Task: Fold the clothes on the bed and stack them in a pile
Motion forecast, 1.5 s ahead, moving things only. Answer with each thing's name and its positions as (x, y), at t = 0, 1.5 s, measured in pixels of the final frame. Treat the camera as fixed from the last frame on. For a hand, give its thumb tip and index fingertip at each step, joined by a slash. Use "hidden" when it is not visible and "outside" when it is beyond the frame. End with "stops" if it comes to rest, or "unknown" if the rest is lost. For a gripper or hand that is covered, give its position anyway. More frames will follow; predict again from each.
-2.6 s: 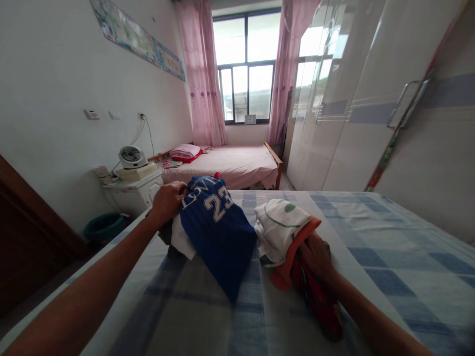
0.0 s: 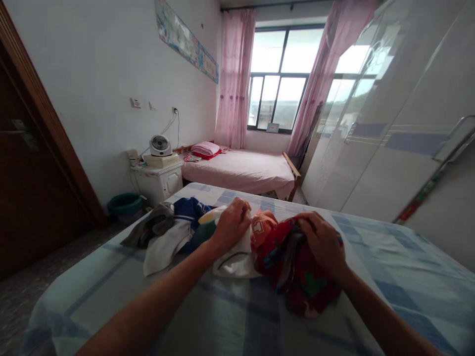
white and green shirt: (224, 242) (157, 226)
red floral garment: (298, 265) (212, 229)
left hand: (247, 213)/(252, 214) (198, 205)/(197, 196)
right hand: (304, 219)/(298, 219) (311, 253)/(305, 249)

